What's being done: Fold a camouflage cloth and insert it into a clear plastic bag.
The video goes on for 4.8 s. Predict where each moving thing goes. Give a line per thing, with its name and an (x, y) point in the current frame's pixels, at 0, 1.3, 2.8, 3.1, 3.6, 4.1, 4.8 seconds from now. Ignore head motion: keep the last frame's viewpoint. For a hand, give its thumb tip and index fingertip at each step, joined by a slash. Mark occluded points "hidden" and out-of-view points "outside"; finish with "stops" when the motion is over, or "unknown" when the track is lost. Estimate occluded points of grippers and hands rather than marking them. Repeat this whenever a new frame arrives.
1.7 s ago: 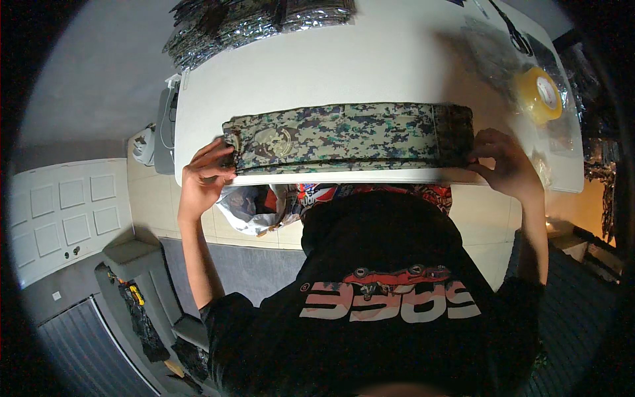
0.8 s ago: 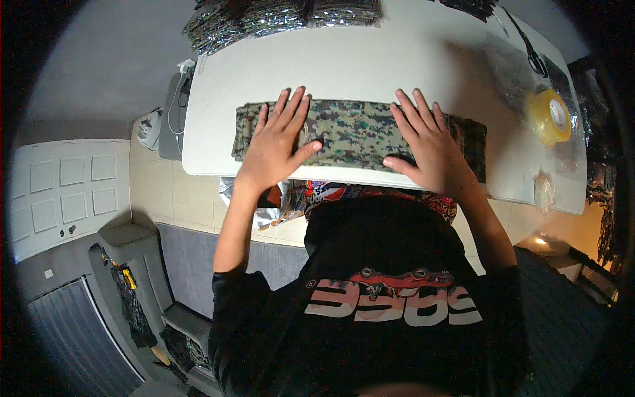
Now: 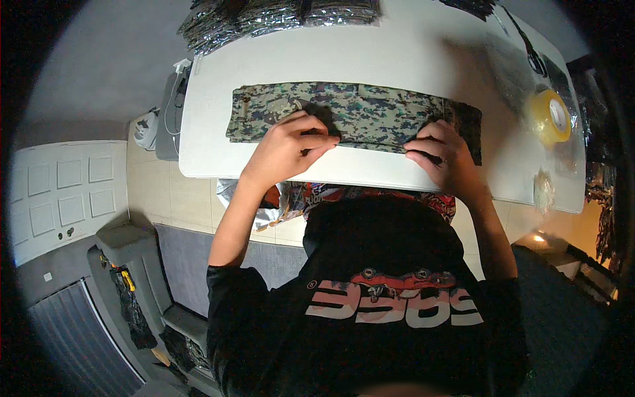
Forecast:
camouflage cloth: (357, 116) (361, 119) (363, 121) (361, 119) (359, 121) (354, 112) (350, 95)
left hand: (330, 148)/(335, 142) (294, 127)/(283, 84) (235, 152)/(236, 142) (231, 150)/(239, 132) (245, 99)/(245, 89) (238, 103)/(235, 99) (222, 138)/(230, 127)
right hand: (411, 156)/(411, 149) (434, 153)/(448, 104) (479, 171)/(479, 163) (479, 162)/(478, 151) (475, 116)/(473, 105) (482, 106)/(480, 100) (484, 127)/(480, 121)

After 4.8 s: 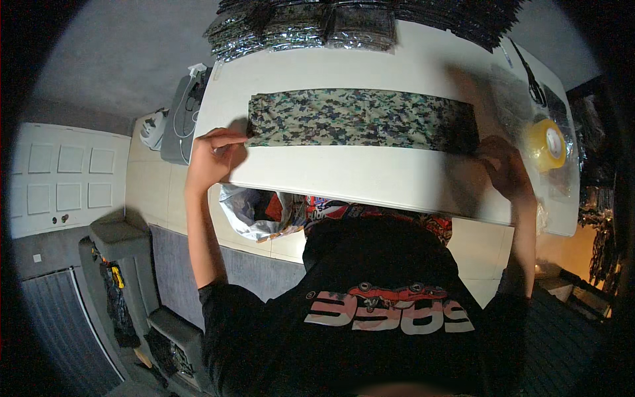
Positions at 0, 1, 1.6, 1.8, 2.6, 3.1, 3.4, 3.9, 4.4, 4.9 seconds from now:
camouflage cloth: (363, 118) (363, 118) (362, 118) (363, 119) (364, 120) (365, 119) (365, 119) (366, 119) (331, 119) (337, 116)
left hand: (235, 147)/(244, 137) (253, 123)/(243, 128) (252, 121)/(241, 127) (257, 126)/(244, 134) (249, 134)/(238, 143) (249, 135)/(236, 146) (255, 133)/(242, 138) (253, 127)/(242, 129) (209, 123)/(207, 124) (298, 86)/(287, 85)
right hand: (484, 155)/(480, 148) (477, 144)/(481, 151) stops

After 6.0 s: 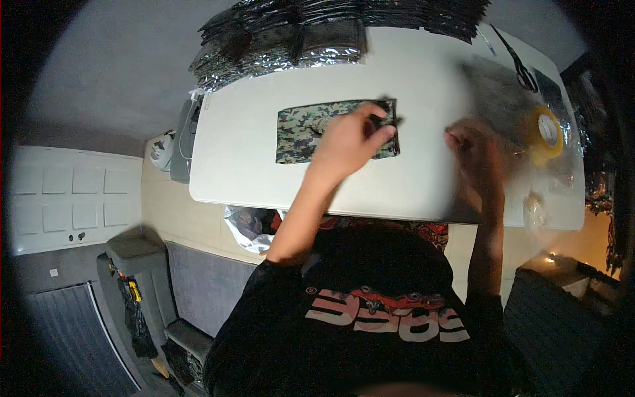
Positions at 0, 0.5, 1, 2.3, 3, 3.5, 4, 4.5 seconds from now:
left hand: (390, 133)/(379, 122) (390, 156)/(386, 140) (392, 154)/(387, 148) (320, 141)/(305, 110) (274, 142)/(268, 143) (265, 133)/(262, 132) (357, 128)/(345, 119) (376, 162)/(361, 146)
right hand: (448, 135)/(453, 136) (385, 110)/(409, 113) (382, 103)/(399, 108) (349, 151)/(361, 98) (356, 142)/(369, 91) (393, 149)/(393, 104) (393, 148)/(388, 103) (383, 115)/(390, 114)

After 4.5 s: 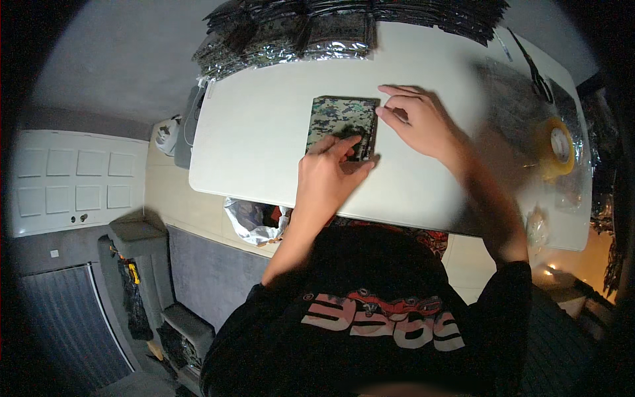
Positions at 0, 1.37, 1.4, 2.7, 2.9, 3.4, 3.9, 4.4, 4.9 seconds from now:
left hand: (370, 163)/(356, 145) (350, 154)/(350, 143) (341, 150)/(341, 139) (310, 157)/(316, 124) (310, 158)/(315, 125) (308, 157)/(317, 123) (292, 141)/(294, 130) (308, 121)/(300, 117) (311, 109)/(302, 101)
right hand: (380, 113)/(390, 112) (362, 106)/(364, 89) (358, 108)/(357, 85) (345, 151)/(347, 107) (345, 150)/(347, 106) (347, 150)/(348, 108) (351, 133)/(355, 90) unknown

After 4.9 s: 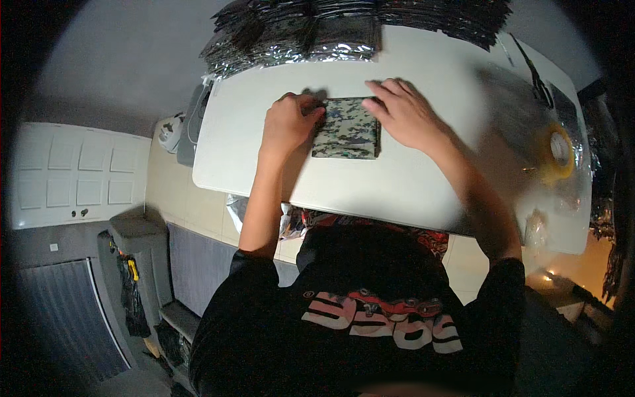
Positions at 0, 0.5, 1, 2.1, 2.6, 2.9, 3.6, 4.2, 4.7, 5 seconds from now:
camouflage cloth: (347, 128) (348, 117) (338, 118) (340, 120) stops
left hand: (320, 108)/(311, 100) (322, 95)/(326, 84) (305, 153)/(312, 139) (310, 144)/(313, 133) (308, 143)/(312, 133) (308, 142)/(312, 133) (305, 144)/(311, 132) stops
right hand: (367, 102)/(373, 78) (366, 108)/(364, 93) (375, 149)/(369, 130) (374, 147)/(356, 145) (367, 152)/(356, 146) (371, 150)/(355, 146) (365, 155)/(350, 151) (324, 152)/(326, 110) (327, 135)/(335, 93) (323, 135)/(325, 102)

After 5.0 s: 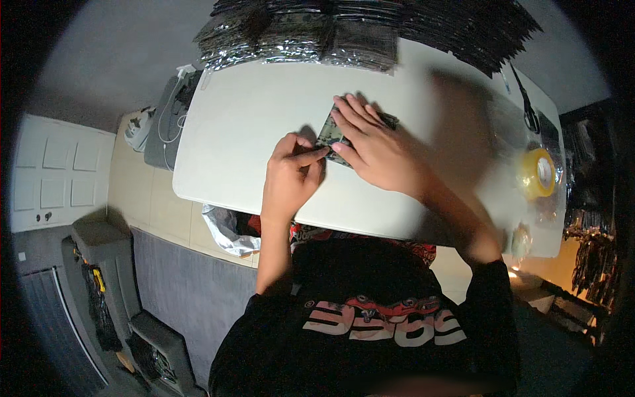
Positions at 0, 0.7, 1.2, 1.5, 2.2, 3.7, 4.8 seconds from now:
camouflage cloth: (356, 137) (361, 138) (375, 139) stops
clear plastic bag: hidden (508, 126) (506, 124) (502, 117) (329, 102) (379, 145) (382, 148)
left hand: (315, 160)/(325, 148) (315, 163)/(326, 150) (332, 179)/(344, 166) (334, 190)/(354, 175) (327, 72)/(334, 61) (370, 85)/(388, 94) (387, 114)/(392, 123)
right hand: (336, 148)/(339, 112) (345, 156)/(347, 113) (492, 127)/(502, 131) (494, 125)/(501, 127) (386, 93)/(354, 101) (396, 119)/(387, 135) (385, 131)/(381, 151)

